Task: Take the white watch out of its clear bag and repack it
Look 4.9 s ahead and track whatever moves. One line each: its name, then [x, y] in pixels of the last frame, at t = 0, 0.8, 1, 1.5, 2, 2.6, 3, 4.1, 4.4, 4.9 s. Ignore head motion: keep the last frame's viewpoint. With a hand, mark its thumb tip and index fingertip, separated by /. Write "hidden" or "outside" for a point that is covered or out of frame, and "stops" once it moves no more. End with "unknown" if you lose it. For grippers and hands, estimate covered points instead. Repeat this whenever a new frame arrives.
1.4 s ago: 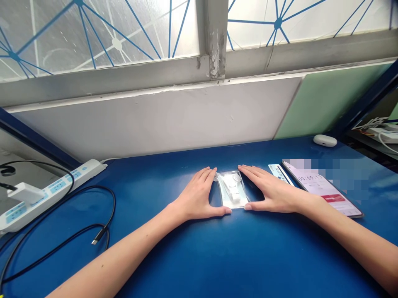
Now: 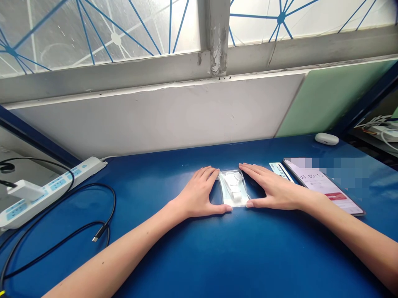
left hand: [232, 213]/[223, 172] [233, 215]/[223, 172] [233, 215]/[223, 172] [228, 204]/[224, 172] [228, 200]/[225, 174] [227, 203]/[224, 175] [221, 203]/[217, 173] [219, 204]/[215, 179] stops

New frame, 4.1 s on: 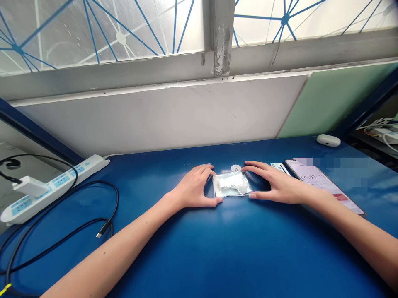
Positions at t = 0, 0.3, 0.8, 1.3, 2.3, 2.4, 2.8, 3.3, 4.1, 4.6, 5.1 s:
left hand: [221, 203]/[217, 179] [221, 203]/[217, 180] [222, 204]/[217, 178] [223, 204]/[218, 177] [220, 197]/[223, 171] [221, 198]/[222, 173] [224, 202]/[221, 173] [224, 202]/[218, 173] [224, 200]/[219, 174] stops
right hand: [253, 196]/[243, 169] [253, 196]/[243, 168] [253, 196]/[241, 168] [252, 195]/[241, 170] [246, 176]/[242, 170] [247, 176]/[242, 170] [252, 197]/[242, 168] [253, 198]/[242, 168] [253, 198]/[242, 169] [251, 199]/[241, 171] [238, 188]/[236, 172]

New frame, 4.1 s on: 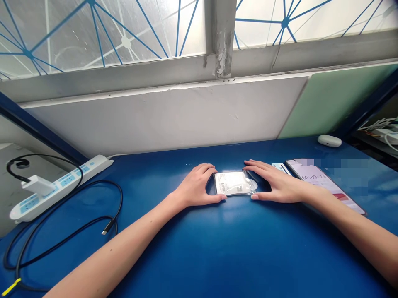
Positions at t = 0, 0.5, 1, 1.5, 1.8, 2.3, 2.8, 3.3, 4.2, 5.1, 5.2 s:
right hand: [255, 198]/[243, 169] [252, 198]/[243, 170] [240, 188]/[237, 172] [246, 181]/[236, 172] [247, 181]/[235, 171] [251, 178]/[239, 175] [249, 182]/[241, 177] [247, 184]/[239, 175] [245, 186]/[237, 181] [247, 184]/[241, 180] [248, 184]/[242, 179]

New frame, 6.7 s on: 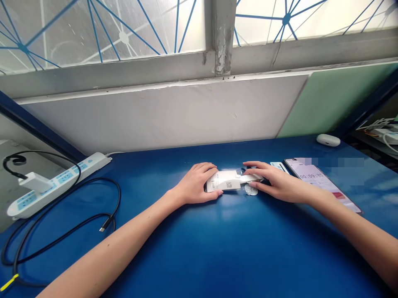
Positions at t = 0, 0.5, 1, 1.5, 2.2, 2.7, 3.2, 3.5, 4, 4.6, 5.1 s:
clear plastic bag with white label: [226, 180] [225, 180] [224, 178] [227, 184] [226, 184] [241, 183] stops
white wristwatch: [249, 178] [247, 177] [249, 170] [264, 149] [250, 164] [244, 172] [243, 173] [244, 144] [226, 148] stops
left hand: [221, 194]/[221, 173] [221, 193]/[220, 172] [221, 191]/[220, 172] [221, 196]/[221, 176] [223, 197]/[220, 171] [228, 181]/[228, 163] [231, 174]/[228, 181] [234, 165]/[238, 180] [230, 165]/[242, 178] [231, 169]/[244, 181] [229, 168]/[245, 178]
right hand: [253, 185]/[244, 177] [246, 182]/[240, 176] [253, 172]/[247, 170] [270, 153]/[262, 148] [257, 168]/[247, 160] [250, 176]/[241, 168] [247, 179]/[239, 168] [241, 143]/[241, 150] [220, 139]/[207, 142] [222, 136]/[205, 149] [224, 135]/[206, 147]

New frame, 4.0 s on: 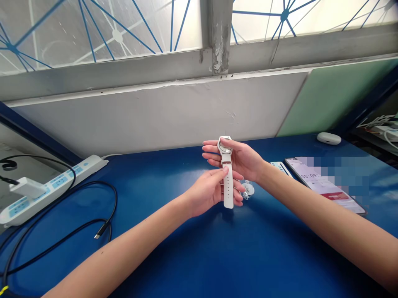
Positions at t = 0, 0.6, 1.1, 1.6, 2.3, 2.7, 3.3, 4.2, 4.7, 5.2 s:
white wristwatch: [225, 149] [223, 151] [224, 149] [223, 149] [222, 150] [223, 150] [227, 153] [223, 150] [224, 152] [237, 135]
left hand: [229, 166]/[242, 180] [231, 171]/[244, 183] [228, 170]/[245, 180] [228, 171]/[242, 178] [227, 172]/[239, 179] [229, 172]/[240, 180] [228, 169]/[240, 174] [238, 173]/[243, 181] [237, 175]/[244, 183] [215, 159]/[246, 175]
right hand: [219, 140]/[206, 142] [220, 136]/[203, 151] [222, 135]/[205, 148] [223, 134]/[205, 146] [221, 134]/[203, 145] [223, 135]/[204, 145] [221, 133]/[217, 143] [217, 143]/[204, 143] [222, 133]/[203, 146] [239, 122]/[222, 122]

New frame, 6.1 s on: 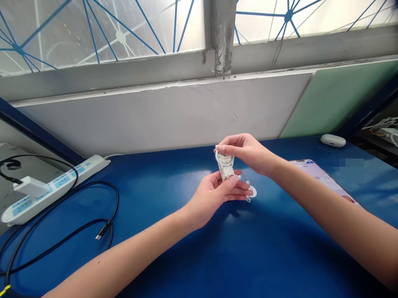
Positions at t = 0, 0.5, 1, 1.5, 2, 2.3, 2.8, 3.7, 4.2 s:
left hand: [240, 174]/[244, 175] [243, 178]/[254, 189] [237, 176]/[250, 188] [238, 175]/[248, 187] [239, 175]/[247, 187] [239, 176]/[248, 188] [242, 177]/[252, 188] [238, 172]/[247, 182] [225, 172]/[231, 167]
right hand: [217, 149]/[219, 156] [220, 139]/[207, 159] [225, 130]/[204, 152] [224, 131]/[204, 154] [224, 131]/[204, 153] [222, 134]/[203, 153] [227, 128]/[204, 141] [226, 130]/[203, 145] [245, 174]/[235, 157]

